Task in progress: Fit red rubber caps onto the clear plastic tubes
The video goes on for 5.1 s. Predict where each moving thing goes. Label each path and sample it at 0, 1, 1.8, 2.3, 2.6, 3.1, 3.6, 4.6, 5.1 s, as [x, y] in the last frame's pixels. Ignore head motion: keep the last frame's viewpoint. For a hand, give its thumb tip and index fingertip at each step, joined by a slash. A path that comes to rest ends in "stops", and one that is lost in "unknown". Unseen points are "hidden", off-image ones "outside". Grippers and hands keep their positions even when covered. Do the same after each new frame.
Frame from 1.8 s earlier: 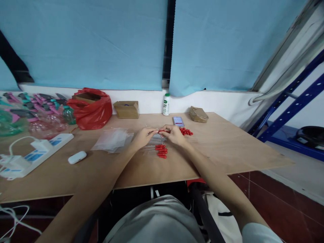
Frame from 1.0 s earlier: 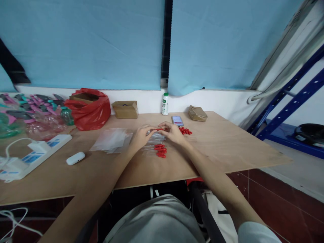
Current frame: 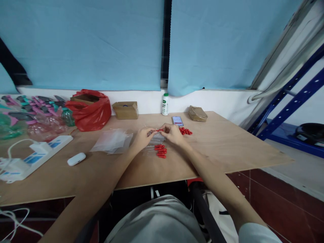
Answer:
clear plastic tube: [152, 132] [158, 134] [158, 136] [156, 143] stops
red rubber cap: [159, 131] [166, 130] [167, 134] [164, 143] [165, 143] [167, 144] stops
red rubber cap: hidden hidden hidden hidden hidden hidden hidden [176, 127] [169, 122]
left hand: [157, 132]/[157, 132] [155, 145]/[154, 146] [150, 144]/[150, 144] [147, 144]/[148, 143] [152, 144]/[152, 142] [156, 143]/[153, 142] [157, 140]/[154, 141] [153, 133]/[155, 133] [155, 132]/[157, 133]
right hand: [160, 131]/[160, 132] [166, 132]/[164, 132] [166, 138]/[165, 136] [164, 144]/[164, 144] [167, 145]/[166, 144] [169, 146]/[170, 146] [167, 145]/[169, 143] [174, 132]/[173, 129] [169, 127]/[171, 126]

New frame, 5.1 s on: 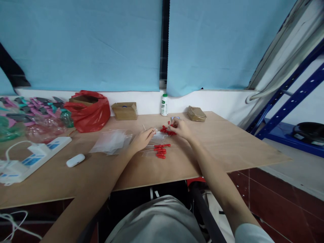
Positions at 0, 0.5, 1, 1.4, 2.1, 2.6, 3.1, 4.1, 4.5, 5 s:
red rubber cap: [169, 123] [164, 124] [159, 134] [159, 136] [160, 134] stops
right hand: [168, 127]/[170, 127] [156, 134]/[160, 137] [157, 134]/[161, 136] [157, 137]/[163, 138] [158, 137]/[162, 136] [159, 135]/[159, 133] stops

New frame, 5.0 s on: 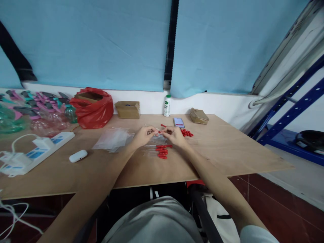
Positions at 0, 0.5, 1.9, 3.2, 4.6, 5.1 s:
clear plastic tube: [154, 132] [154, 131] [154, 132] [155, 132] [160, 139] [160, 142]
red rubber cap: [161, 132] [161, 131] [161, 132] [161, 132] [169, 138] [169, 141]
left hand: [158, 132]/[158, 135] [158, 131]/[158, 130] [158, 132]/[158, 133] [159, 133]/[158, 135] [156, 142]/[156, 142] [157, 142]/[156, 143]
right hand: [161, 133]/[161, 134] [160, 133]/[160, 133] [161, 133]/[160, 134] [160, 134]/[159, 134] [169, 142]/[169, 141] [170, 144]/[169, 144]

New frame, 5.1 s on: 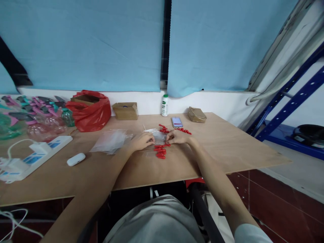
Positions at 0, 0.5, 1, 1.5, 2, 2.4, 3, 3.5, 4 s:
left hand: [155, 142]/[154, 143] [152, 136]/[153, 137] [158, 142]/[158, 139] [159, 142]/[158, 141] [159, 141]/[158, 141] [159, 141]/[157, 142] [159, 141]/[158, 141] [157, 135]/[158, 135] [155, 133]/[155, 134]
right hand: [168, 144]/[168, 143] [166, 143]/[169, 145] [167, 143]/[167, 144] [168, 140]/[168, 141] [166, 144]/[166, 143] [167, 144]/[167, 143] [167, 143]/[167, 141] [164, 127]/[161, 124] [160, 127]/[157, 124]

